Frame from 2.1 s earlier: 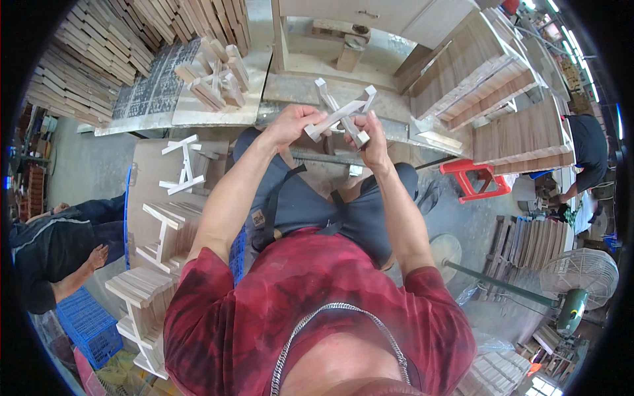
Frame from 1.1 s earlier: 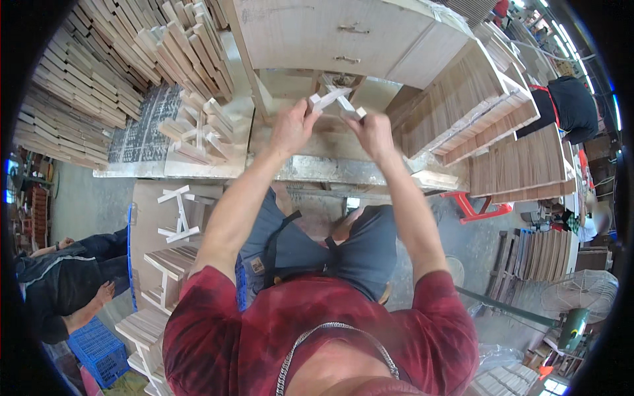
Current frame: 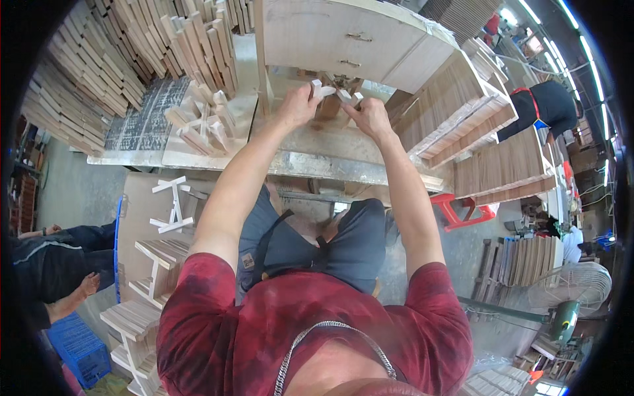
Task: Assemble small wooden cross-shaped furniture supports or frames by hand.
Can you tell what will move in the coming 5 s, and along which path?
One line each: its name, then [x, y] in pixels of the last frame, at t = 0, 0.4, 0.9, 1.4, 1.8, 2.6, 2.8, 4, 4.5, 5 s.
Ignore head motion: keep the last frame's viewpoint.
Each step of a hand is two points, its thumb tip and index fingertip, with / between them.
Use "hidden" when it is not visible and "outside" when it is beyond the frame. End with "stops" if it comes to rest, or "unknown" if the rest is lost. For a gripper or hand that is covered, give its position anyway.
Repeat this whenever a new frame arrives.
wooden cross stand: [335, 93] [302, 133] [196, 87] [207, 110] [206, 123] [204, 117] stops
wooden H-shaped frame: [175, 205] [175, 205] [175, 205] [175, 205] [175, 205] [175, 205] [175, 205] [175, 206] [123, 201] [311, 199]
wooden H-shaped frame: hidden hidden hidden hidden hidden hidden hidden [496, 74] [326, 181] [311, 197]
left hand: [318, 96]/[311, 91] [287, 125]/[281, 128] [211, 142]/[182, 137] [214, 147]/[194, 141] [225, 148]/[188, 135] [224, 146]/[195, 142] [225, 146]/[195, 142] [187, 214]/[175, 216] [148, 214]/[148, 208] [299, 210]/[300, 209]
right hand: [342, 107]/[359, 115] [347, 155]/[340, 136] [235, 79]/[233, 75] [232, 91]/[238, 96] [214, 88]/[232, 88] [225, 112]/[212, 105] [225, 120]/[212, 114] [512, 93]/[514, 89] [335, 198]/[336, 191] [316, 210]/[313, 205]

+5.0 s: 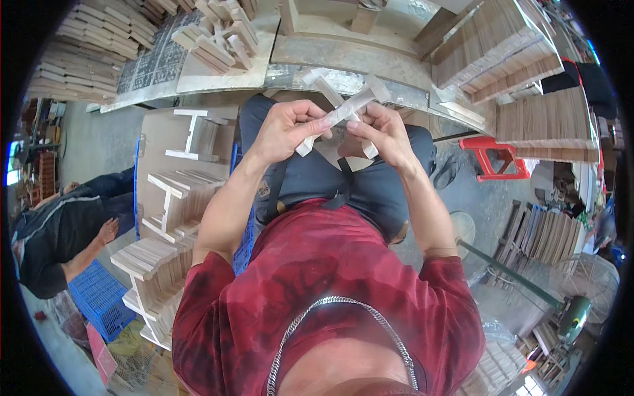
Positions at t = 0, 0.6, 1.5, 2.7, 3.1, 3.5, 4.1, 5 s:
wooden H-shaped frame: [342, 112] [348, 113] [348, 110] [359, 11] [357, 11] [303, 33] [211, 10] [238, 16]
wooden H-shaped frame: [343, 111] [345, 111] [349, 111] [379, 15] [374, 16] [314, 25] [213, 6] [239, 14]
left hand: [328, 124]/[329, 124] [343, 121]/[347, 108] [349, 104]/[349, 110] [355, 18]/[345, 16] [350, 21]/[338, 17] [240, 33]/[245, 40] [238, 62]/[208, 54] [220, 64]/[209, 57]
right hand: [347, 125]/[345, 120] [347, 114]/[345, 116] [352, 104]/[348, 123] [379, 23]/[395, 33] [380, 35]/[391, 37] [357, 49]/[344, 30] outside outside

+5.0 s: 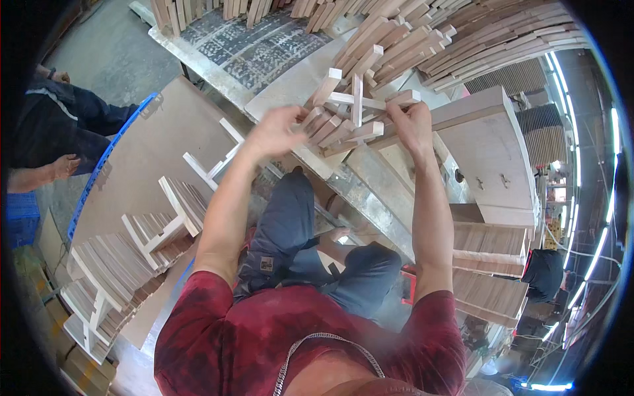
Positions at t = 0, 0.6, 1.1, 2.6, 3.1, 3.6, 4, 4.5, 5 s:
bundle of nested wooden cross stands: [337, 119] [337, 119] [337, 119] [250, 2] outside outside outside outside outside
wooden H-shaped frame: [357, 101] [349, 103] [342, 110] hidden hidden hidden hidden hidden hidden
wooden H-shaped frame: [362, 102] [355, 104] [345, 113] hidden hidden hidden hidden hidden hidden
left hand: [307, 128]/[297, 106] [318, 58]/[338, 78] [333, 146]/[300, 100] [235, 53]/[219, 19] outside outside outside outside outside
right hand: [387, 105]/[387, 107] [385, 108]/[384, 113] [381, 110]/[395, 103] [387, 64]/[420, 58] [383, 61]/[417, 50] [379, 62]/[414, 50] stops

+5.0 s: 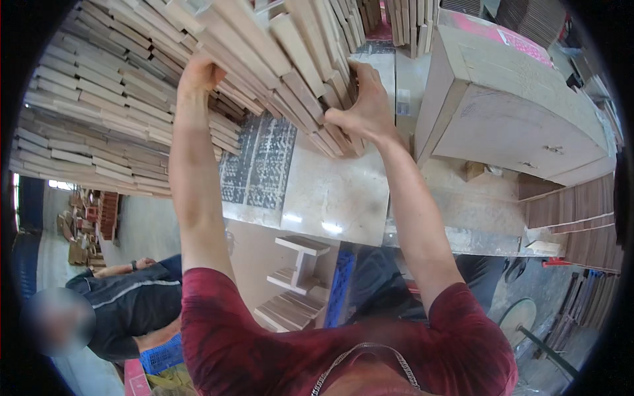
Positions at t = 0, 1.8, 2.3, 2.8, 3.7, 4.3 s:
bundle of nested wooden cross stands: [263, 49] [296, 22] [290, 39] hidden hidden hidden
wooden H-shaped frame: [299, 264] [299, 264] [299, 264] [293, 263] [257, 262] [451, 274]
left hand: [211, 50]/[221, 28] [238, 55]/[263, 42] [230, 91]/[244, 81] [302, 269]/[283, 261] [272, 280]/[273, 272] [439, 290]/[440, 285]
right hand: [326, 110]/[344, 63] [282, 56]/[332, 2] [306, 222]/[341, 148] unknown

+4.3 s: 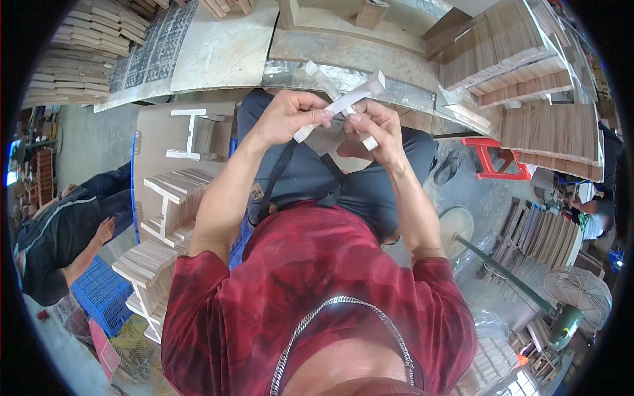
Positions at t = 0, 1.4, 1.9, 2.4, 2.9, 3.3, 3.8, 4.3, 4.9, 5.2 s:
wooden H-shaped frame: [342, 103] [362, 3] [307, 34] [232, 40] [215, 45] stops
wooden H-shaped frame: [342, 105] [386, 6] [330, 30] [235, 40] [217, 47] stops
wooden H-shaped frame: [190, 134] [190, 134] [190, 134] [198, 122] [174, 122] [114, 119] [373, 112] [367, 58] [364, 2] [366, 5]
wooden H-shaped frame: hidden hidden hidden hidden [575, 77] [553, 65] [372, 110] [370, 61] [386, 9] [391, 12]
left hand: [328, 119]/[331, 118] [364, 9]/[347, 9] [305, 25]/[302, 38] [204, 129]/[197, 131] [180, 136]/[176, 139] [164, 137]/[157, 131] [357, 121]/[358, 114] [348, 55]/[353, 56] [358, 10]/[343, 9] [362, 8]/[349, 7]
right hand: [353, 120]/[348, 117] [407, 12]/[403, 16] [396, 63]/[372, 42] [257, 44]/[262, 39] [571, 77]/[580, 62] [540, 105]/[545, 100] [374, 129]/[372, 113] [397, 63]/[374, 73] [415, 8]/[398, 13] [418, 9]/[397, 14]

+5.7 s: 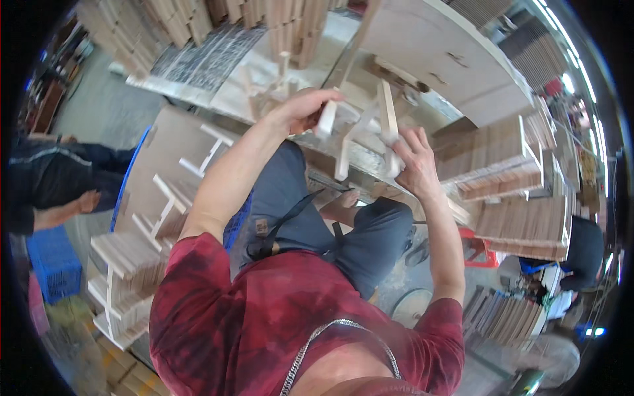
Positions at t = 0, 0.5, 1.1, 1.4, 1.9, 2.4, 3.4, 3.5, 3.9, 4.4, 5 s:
wooden H-shaped frame: [352, 119] [272, 63] [282, 82] [271, 81] stops
wooden H-shaped frame: [371, 121] [279, 65] [287, 83] [274, 82] stops
wooden H-shaped frame: [211, 155] [211, 155] [211, 155] [210, 154] [208, 151] [182, 138] [367, 174] [362, 176] [385, 131] [398, 97] [377, 114]
wooden H-shaped frame: hidden hidden hidden hidden [533, 145] [351, 177] [371, 175] [366, 175] [389, 134] [413, 108] [396, 122]
left hand: [339, 94]/[339, 106] [260, 111]/[253, 110] [276, 107]/[263, 106] [253, 106]/[240, 99] [203, 162]/[201, 164] [193, 155]/[196, 151] [358, 179]/[356, 186] [356, 181]/[354, 187] [366, 145]/[356, 139] [394, 105]/[382, 101] [374, 113]/[360, 112]
right hand: [398, 158]/[389, 131] [308, 61]/[304, 57] [290, 104]/[309, 85] [393, 146]/[398, 132] [533, 170]/[539, 163] [349, 192]/[353, 185] [374, 175]/[368, 181] [371, 175]/[365, 183] [419, 145]/[395, 147] [409, 117]/[418, 124] [404, 152]/[403, 140]

